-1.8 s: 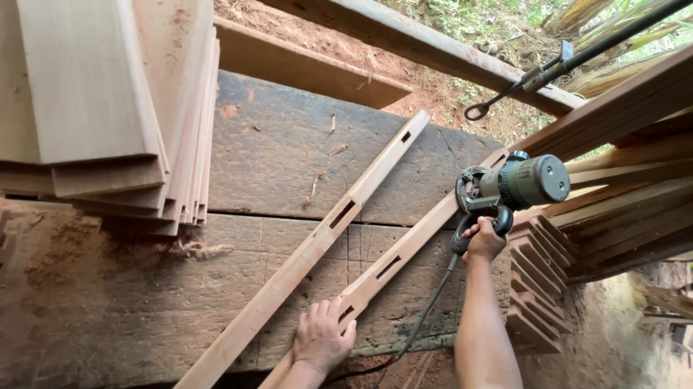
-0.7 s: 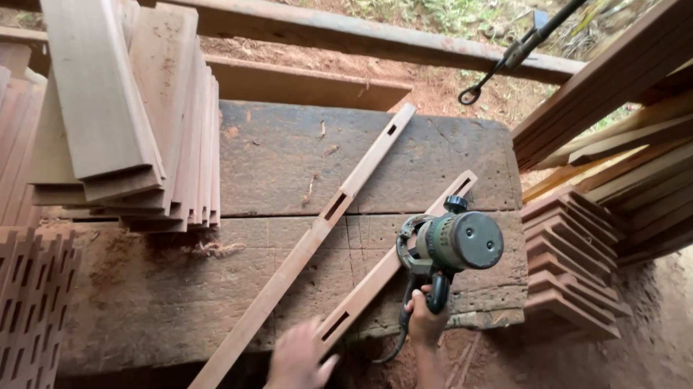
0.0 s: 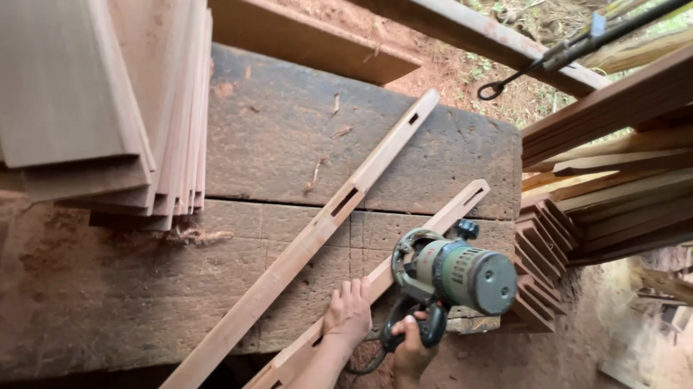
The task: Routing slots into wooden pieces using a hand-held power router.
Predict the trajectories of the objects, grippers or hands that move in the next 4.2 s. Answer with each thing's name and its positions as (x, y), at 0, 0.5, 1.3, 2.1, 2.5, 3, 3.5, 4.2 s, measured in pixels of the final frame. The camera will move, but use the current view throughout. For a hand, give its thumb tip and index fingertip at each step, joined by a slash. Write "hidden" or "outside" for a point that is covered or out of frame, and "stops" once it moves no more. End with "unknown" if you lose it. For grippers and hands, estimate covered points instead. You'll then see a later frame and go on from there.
green hand-held power router: (453, 274) (475, 255) (479, 230) (503, 220) (504, 219) (504, 219) (480, 246) (459, 298)
long curved wooden piece with slots: (314, 340) (300, 357) (300, 357) (304, 355) (302, 355) (301, 353) (298, 348) (296, 328)
left hand: (362, 305)/(359, 275) (364, 298)/(357, 279) (361, 292)/(354, 277) (366, 293)/(362, 282) (366, 293)/(363, 283) (364, 293)/(362, 284) (363, 288)/(357, 274) (367, 287)/(360, 260)
right hand: (411, 322)/(417, 314) (441, 300)/(446, 294) (454, 269)/(457, 264) (475, 259)/(481, 255) (476, 256)/(483, 253) (477, 256)/(484, 253) (446, 287)/(452, 281) (444, 355)/(446, 345)

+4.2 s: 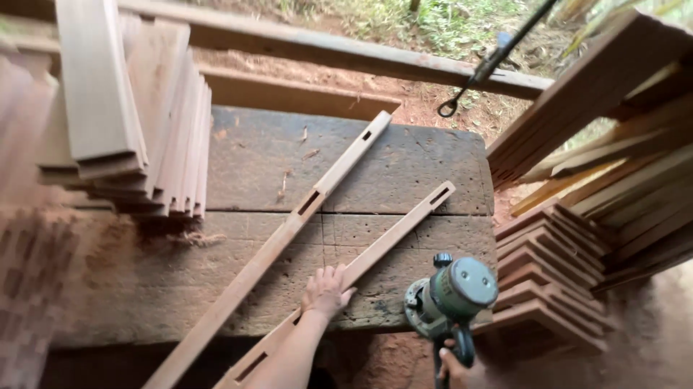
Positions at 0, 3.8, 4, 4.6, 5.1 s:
green hand-held power router: (453, 295) hidden hidden hidden (425, 280)
long curved wooden piece with slots: (290, 325) (357, 215) (362, 210) (368, 227) (372, 239)
left hand: (352, 289)/(341, 264) (303, 298)/(295, 283) (317, 263)/(309, 250) unknown

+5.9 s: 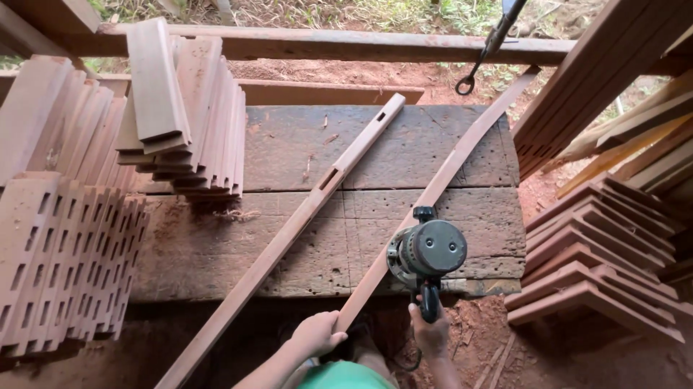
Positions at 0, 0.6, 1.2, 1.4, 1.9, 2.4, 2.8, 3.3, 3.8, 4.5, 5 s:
green hand-held power router: (427, 252) (420, 252) (419, 256) (415, 266) (404, 295) (392, 338) (378, 341) (373, 337) (369, 329) (362, 334) (369, 327)
long curved wooden piece with slots: (417, 211) (425, 202) (420, 209) (416, 210) (419, 212) (409, 227) (390, 233) (368, 241) (345, 243) (364, 223) (369, 219)
left hand: (341, 337)/(336, 327) (339, 356)/(351, 318) (352, 348)/(359, 322) (353, 344)/(358, 322) (355, 324)/(361, 322) (352, 316)/(361, 324) (347, 315)/(360, 331) (337, 310)/(355, 324) (324, 304)/(345, 314) (334, 321)/(353, 302) (344, 312)/(357, 295)
right hand: (415, 308)/(418, 298) (397, 303)/(400, 298) (387, 306)/(393, 300) (379, 314)/(386, 307) (361, 342)/(370, 335) (343, 384)/(356, 376) outside/(353, 376) outside/(340, 383) outside/(343, 380) outside/(346, 376) outside/(342, 375)

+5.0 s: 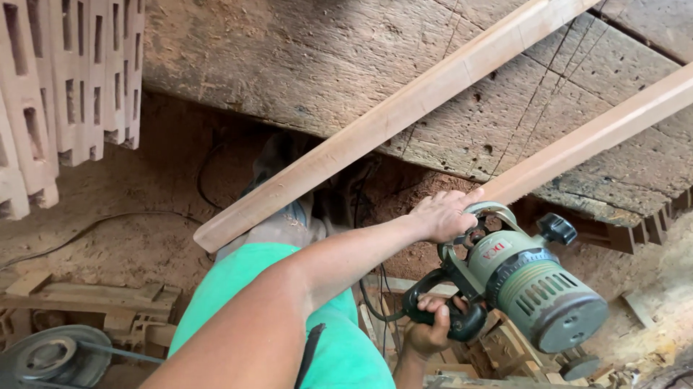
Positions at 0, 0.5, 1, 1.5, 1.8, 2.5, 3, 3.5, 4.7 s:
green hand-held power router: (522, 278) (525, 277) (532, 261) (551, 245) (569, 231) (619, 204) (538, 239) (498, 259) (594, 194)
long curved wooden piece with slots: (606, 128) (597, 143) (605, 135) (637, 116) (674, 91) outside (692, 111) (663, 122) (692, 106)
left hand: (473, 221)/(478, 191) (480, 217)/(465, 226) (480, 205)/(457, 215) (468, 231)/(463, 214) (460, 224)/(461, 198) (457, 228)/(457, 204) (475, 215)/(464, 211) (468, 205)/(450, 215) (473, 207)/(485, 176)
right hand: (445, 307)/(458, 297) (446, 300)/(452, 296) (457, 294)/(463, 289) (477, 276)/(484, 271) (492, 263)/(498, 260) (535, 232)/(547, 232) (455, 264)/(471, 260) (423, 277)/(432, 273) (521, 223)/(529, 220)

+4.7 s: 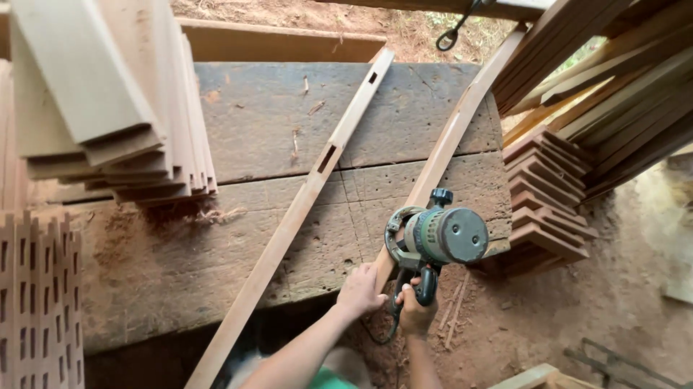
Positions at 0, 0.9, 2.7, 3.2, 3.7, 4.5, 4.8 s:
green hand-held power router: (433, 237) (446, 175) (415, 221) (373, 253) (410, 218) (431, 178) (439, 165)
long curved wooden piece with slots: (441, 157) (440, 146) (354, 240) (395, 188) (350, 255) (352, 249) (355, 245)
left hand: (383, 294)/(375, 267) (371, 295)/(369, 262) (306, 341)/(294, 307) (335, 290)/(328, 266) (338, 293)/(330, 268) (337, 290)/(330, 263) (334, 288)/(328, 266)
right hand: (408, 286)/(412, 281) (425, 226)/(427, 222) (395, 278)/(398, 271) (352, 313)/(362, 300) (384, 272)/(387, 266) (405, 229)/(407, 224) (416, 213)/(416, 210)

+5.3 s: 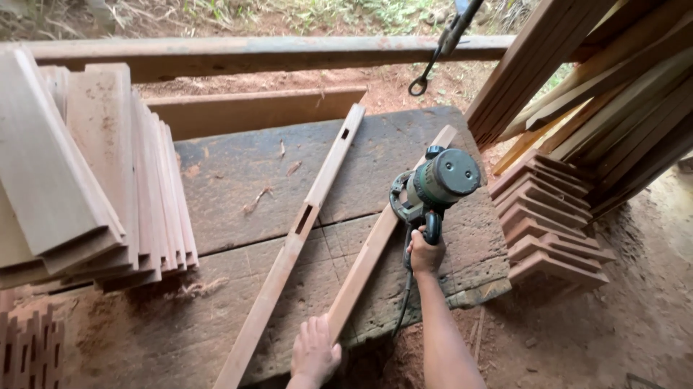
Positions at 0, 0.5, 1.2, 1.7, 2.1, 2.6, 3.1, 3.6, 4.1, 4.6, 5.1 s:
green hand-held power router: (435, 185) (443, 165) (449, 156) (464, 149) (467, 140) (475, 127) (469, 140) (445, 181) (441, 187) (436, 190) (434, 189)
long curved wooden piece with slots: (355, 281) (354, 280) (350, 290) (353, 289) (352, 286) (353, 290) (368, 273) (367, 275) (372, 275) (350, 341) (349, 341)
left hand: (335, 344)/(324, 314) (336, 342)/(324, 314) (336, 344)/(325, 316) (337, 342)/(327, 313) (337, 339)/(327, 304) (338, 343)/(327, 308) (362, 304)/(352, 277) (372, 299)/(355, 279) (374, 299)/(360, 282) stops
right hand: (418, 232)/(419, 231) (426, 212)/(426, 212) (438, 203)/(439, 201) (469, 197)/(470, 195) (461, 186)/(461, 185) (462, 173)/(464, 171) (457, 188)/(458, 183) (431, 233)/(435, 225) (425, 239)/(431, 230) (418, 240)/(425, 231) (416, 237)/(423, 227)

